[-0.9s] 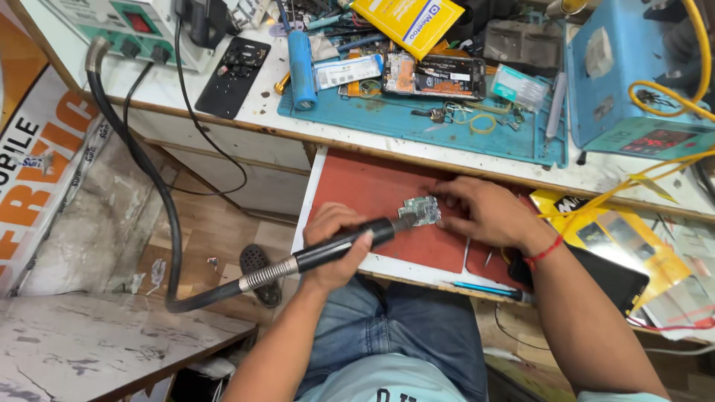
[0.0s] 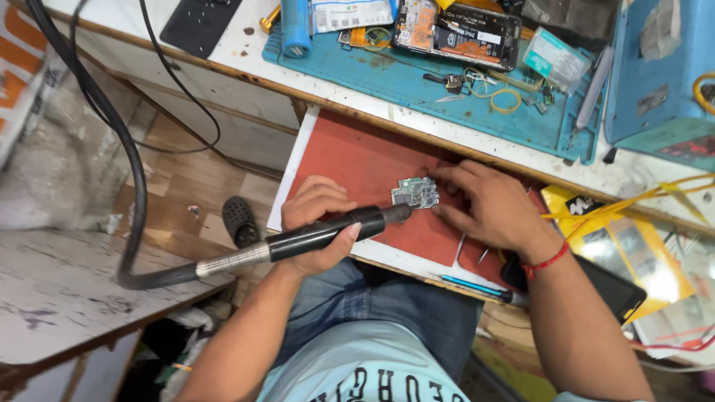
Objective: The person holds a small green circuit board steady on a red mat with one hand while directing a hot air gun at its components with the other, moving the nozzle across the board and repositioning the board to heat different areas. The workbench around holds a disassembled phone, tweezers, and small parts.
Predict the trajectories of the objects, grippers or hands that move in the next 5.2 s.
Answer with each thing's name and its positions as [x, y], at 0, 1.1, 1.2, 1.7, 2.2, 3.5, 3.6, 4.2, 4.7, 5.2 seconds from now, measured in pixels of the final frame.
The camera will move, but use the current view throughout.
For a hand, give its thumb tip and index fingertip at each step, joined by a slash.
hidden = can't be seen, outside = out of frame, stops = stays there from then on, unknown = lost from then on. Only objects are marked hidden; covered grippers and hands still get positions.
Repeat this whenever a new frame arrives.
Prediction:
black hot air gun: [330, 231] [333, 252] [331, 250] [345, 250] [348, 249] [324, 239] [330, 250] [319, 247] [321, 252] [325, 247]
small green circuit board: [417, 193] [421, 201] [422, 201] [424, 200] [423, 201] [422, 201] [420, 197] [421, 208] [418, 207] [421, 199]
left hand: [357, 226]/[351, 206] [365, 242]/[354, 219] [364, 238]/[350, 214] [380, 247]/[369, 219] [382, 246]/[370, 216] [360, 229]/[347, 204] [364, 242]/[350, 215] [352, 235]/[341, 212] [355, 246]/[345, 224] [358, 243]/[346, 218]
right hand: [441, 209]/[435, 172] [445, 220]/[439, 183] [445, 219]/[440, 180] [447, 219]/[442, 181] [448, 218]/[441, 180] [446, 220]/[441, 181] [444, 221]/[442, 182] [430, 242]/[438, 181] [423, 239]/[430, 185] [439, 224]/[426, 178]

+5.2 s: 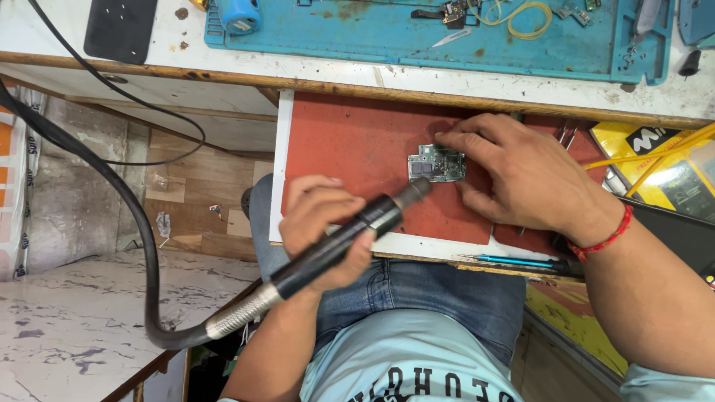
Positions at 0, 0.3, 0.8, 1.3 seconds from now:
black hot air gun: [337, 245] [342, 246] [349, 246] [354, 242]
left hand: [373, 233]/[355, 207] [378, 233]/[360, 204] [385, 236]/[368, 206] [391, 238]/[374, 205]
right hand: [463, 189]/[439, 138] [457, 184]/[454, 134] [461, 185]/[445, 137] [466, 183]/[452, 136]

